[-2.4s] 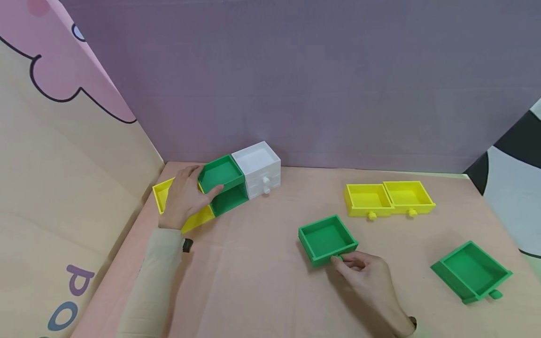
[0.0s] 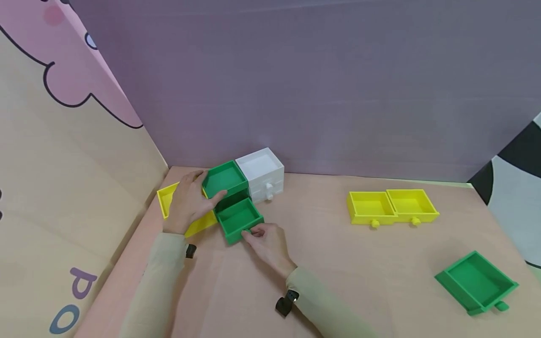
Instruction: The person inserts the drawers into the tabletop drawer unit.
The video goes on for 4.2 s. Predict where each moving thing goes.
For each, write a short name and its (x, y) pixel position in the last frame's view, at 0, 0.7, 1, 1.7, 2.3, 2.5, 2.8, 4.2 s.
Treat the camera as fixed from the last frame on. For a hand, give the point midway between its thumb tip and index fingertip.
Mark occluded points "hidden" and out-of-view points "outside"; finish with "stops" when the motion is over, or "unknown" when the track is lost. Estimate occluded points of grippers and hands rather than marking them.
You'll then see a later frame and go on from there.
green plastic drawer: (239, 220) (238, 215) (237, 214) (236, 213) (235, 212) stops
right hand: (257, 232) (254, 229) (253, 227) (255, 228) (254, 224) (253, 223) (251, 219) (248, 212)

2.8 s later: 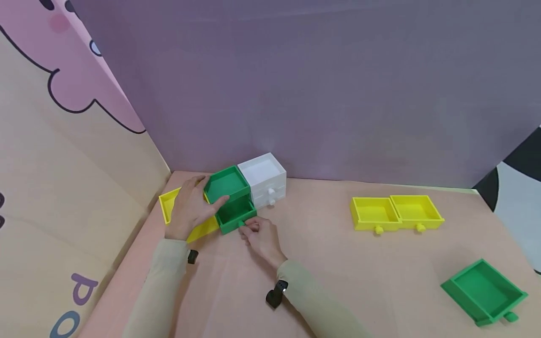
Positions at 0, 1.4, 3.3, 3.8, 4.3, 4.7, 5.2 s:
green plastic drawer: (484, 291) (484, 291) (484, 291) (476, 284) (469, 278) (428, 260) (402, 249)

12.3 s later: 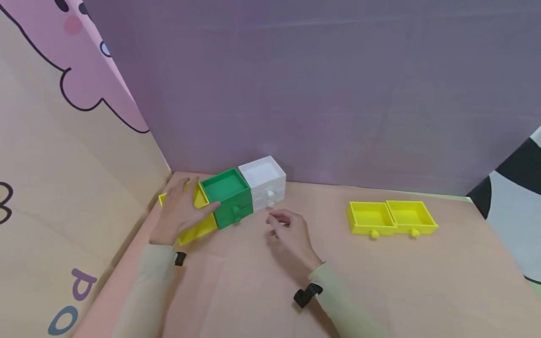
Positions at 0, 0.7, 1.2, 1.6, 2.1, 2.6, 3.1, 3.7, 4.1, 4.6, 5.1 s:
yellow plastic drawer: (372, 217) (372, 217) (372, 217) (372, 215) (372, 215) (372, 216) (368, 217) (347, 224) (331, 228) (313, 233) (298, 238)
left hand: (221, 189) (196, 200) stops
right hand: (278, 214) (345, 220) (380, 228) (380, 231) (378, 231) (380, 230) (378, 231) (359, 237) (344, 242) (328, 247) (314, 252)

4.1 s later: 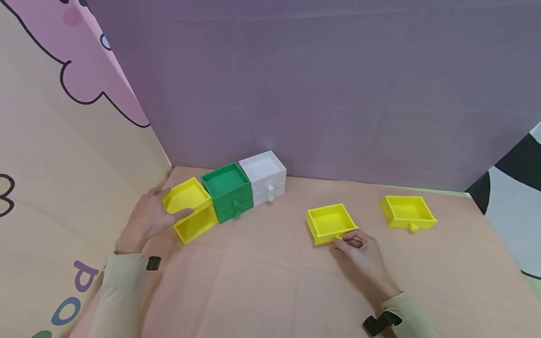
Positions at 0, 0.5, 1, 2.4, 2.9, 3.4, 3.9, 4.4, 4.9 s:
yellow plastic drawer: (331, 223) (313, 228) (298, 232) (246, 239) (229, 242) (217, 239) (209, 240) (206, 236) (204, 234)
right hand: (344, 237) (328, 242) (314, 247) (265, 251) (249, 253) (239, 251) (232, 251) (228, 248) (227, 247)

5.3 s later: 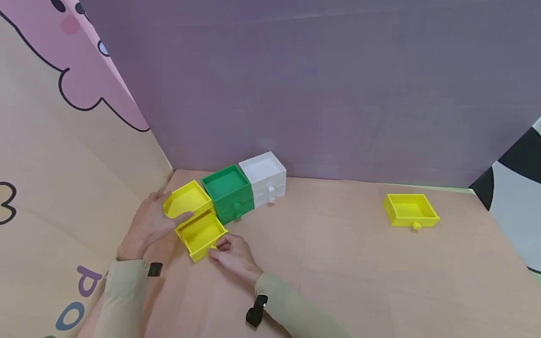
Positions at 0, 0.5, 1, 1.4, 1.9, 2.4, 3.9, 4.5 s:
right hand: (225, 248) (227, 249) (224, 242) (221, 238) (218, 234) (217, 233) (253, 241) (303, 231)

